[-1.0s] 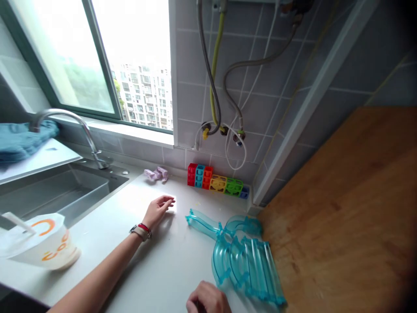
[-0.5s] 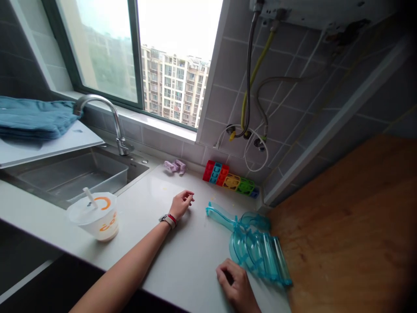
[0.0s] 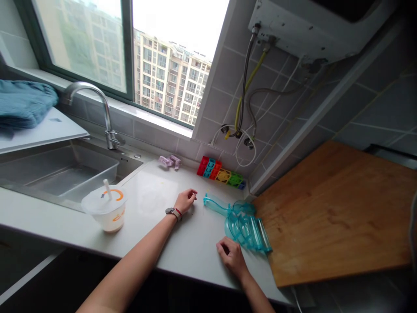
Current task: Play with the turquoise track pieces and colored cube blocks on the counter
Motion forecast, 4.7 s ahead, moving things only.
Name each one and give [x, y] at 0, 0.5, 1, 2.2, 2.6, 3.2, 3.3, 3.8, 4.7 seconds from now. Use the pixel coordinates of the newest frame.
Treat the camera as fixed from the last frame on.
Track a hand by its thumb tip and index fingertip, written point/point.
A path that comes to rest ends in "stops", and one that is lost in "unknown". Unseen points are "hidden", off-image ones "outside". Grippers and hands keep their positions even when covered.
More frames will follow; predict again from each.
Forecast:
straight turquoise track piece: [216, 205] [216, 205] [216, 205] [217, 194] [251, 206] [272, 230] [272, 231] [274, 224] hidden
left hand: [196, 194]/[198, 195] [195, 196]/[195, 197] [197, 200]/[197, 201] [209, 192]/[215, 188] [243, 195]/[253, 199] [265, 217]/[276, 221] [266, 218]/[277, 221] [236, 198]/[237, 199] [205, 197]/[198, 204]
right hand: [219, 244]/[220, 253] [219, 246]/[219, 253] [219, 244]/[218, 253] [222, 247]/[217, 260] [222, 245]/[218, 260] [221, 245]/[220, 262] [222, 245]/[220, 262] [224, 244]/[219, 262] [212, 164]/[212, 164]

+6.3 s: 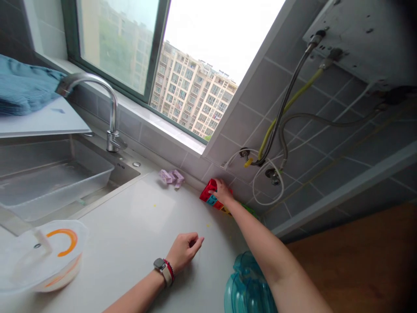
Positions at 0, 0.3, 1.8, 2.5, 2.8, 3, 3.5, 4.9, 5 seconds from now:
red cube block: [212, 184] [212, 184] [213, 185] [225, 184] [219, 201] [221, 220] [217, 239] [224, 244] [231, 242]
light blue cube block: [221, 186] [221, 186] [218, 189] [227, 194] [217, 215] [219, 237] [207, 254] [201, 256] [201, 251]
orange cube block: hidden hidden hidden [231, 204] [218, 230] [217, 259] [202, 273] [196, 275] [198, 271]
left hand: [203, 238]/[192, 249] [203, 238]/[191, 248] [202, 233]/[191, 245] [201, 231]/[192, 244] [196, 226]/[197, 234] [194, 224]/[198, 232] [214, 255]/[213, 238] [207, 254]/[216, 244] [206, 249]/[216, 240]
right hand: [210, 190]/[213, 180] [214, 190]/[216, 184] [213, 191]/[217, 184] [228, 185]/[229, 186] [229, 205]/[218, 208] [231, 229]/[214, 235] [223, 248]/[206, 238] [231, 254]/[221, 245] [236, 253]/[226, 245]

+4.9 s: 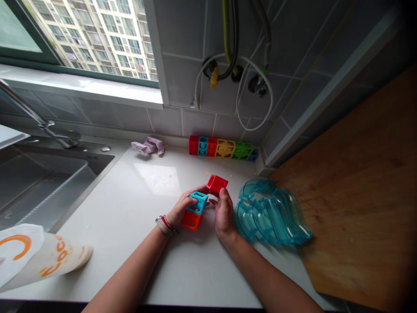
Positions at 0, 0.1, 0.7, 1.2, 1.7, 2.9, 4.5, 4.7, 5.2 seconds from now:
red cube block: [217, 185] [223, 181] [213, 175] stops
light blue cube block: [197, 203] [196, 199] [176, 181] [196, 195] [225, 174] [213, 213] stops
orange cube block: [191, 220] [191, 217] [180, 195] [194, 214] [194, 202] [168, 172] hidden hidden [160, 172]
orange cube block: [212, 143] [212, 143] [212, 143] [212, 143] [212, 143] [212, 143] [210, 143] [210, 142] [206, 133]
left hand: [198, 200]/[208, 188] [195, 197]/[206, 185] [170, 181]/[179, 175] [195, 192]/[200, 177] [197, 190]/[200, 179] [176, 173]/[171, 163] [213, 149]/[208, 141] [212, 149]/[209, 141] [208, 139]/[204, 132]
right hand: [223, 191]/[213, 188] [227, 189]/[218, 185] [211, 178]/[218, 173] [193, 194]/[201, 195] [225, 175]/[228, 175] [165, 300]/[177, 289] unknown

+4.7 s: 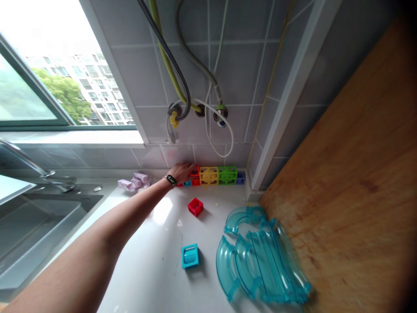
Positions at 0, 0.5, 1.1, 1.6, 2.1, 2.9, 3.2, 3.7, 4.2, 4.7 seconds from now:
red cube block: hidden hidden [141, 251] [157, 265] [158, 268] [160, 272] [157, 284] [157, 258] [161, 257] [162, 256]
light blue cube block: hidden hidden [138, 233] [156, 243] [157, 246] [159, 249] [151, 264] [172, 257] [138, 222] [133, 205]
orange cube block: [195, 171] [187, 164] [138, 214] [153, 222] [161, 220] [188, 205] stops
left hand: [197, 177]/[194, 170] [190, 169]/[187, 162] [129, 212]/[153, 217] [143, 220]/[158, 238] unknown

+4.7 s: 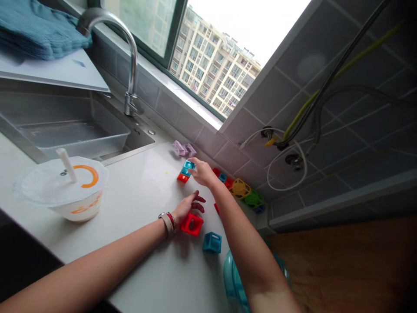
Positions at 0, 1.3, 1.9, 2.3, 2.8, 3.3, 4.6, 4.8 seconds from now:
light blue cube block: [212, 243] [212, 243] [208, 239] [207, 232] [207, 232] [209, 220] [199, 212] [199, 212]
red cube block: [192, 224] [218, 237] [219, 234] [220, 234] [220, 232] [221, 219] [205, 207] [205, 207]
left hand: [200, 191]/[204, 202] [205, 192]/[210, 205] [206, 252]/[221, 231] [208, 243]/[218, 232] [212, 247]/[216, 231] [213, 231]/[217, 217] [202, 194]/[205, 191] [203, 193]/[205, 194]
right hand: [189, 170]/[187, 161] [224, 250]/[220, 237] [223, 248]/[224, 238] [222, 248]/[224, 238] [224, 243]/[223, 235] [220, 229]/[219, 215] [239, 186]/[240, 181] [238, 186]/[240, 181]

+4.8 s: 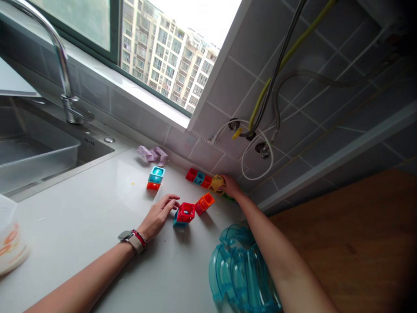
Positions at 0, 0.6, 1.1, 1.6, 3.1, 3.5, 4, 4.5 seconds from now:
yellow cube block: [218, 182] [218, 182] [217, 181] [222, 170] [200, 242] stops
left hand: [175, 201]/[179, 200] [175, 201]/[179, 202] [176, 200]/[180, 203] [177, 203]/[182, 202] [170, 215]/[178, 195] [171, 206]/[177, 195] [172, 202]/[177, 196] [170, 197]/[176, 197]
right hand: [218, 184]/[218, 178] [217, 187]/[220, 178] [217, 185]/[219, 179] [220, 175]/[225, 169] [202, 177]/[204, 175] [192, 178]/[192, 175] [196, 173]/[196, 172] [204, 171]/[204, 169]

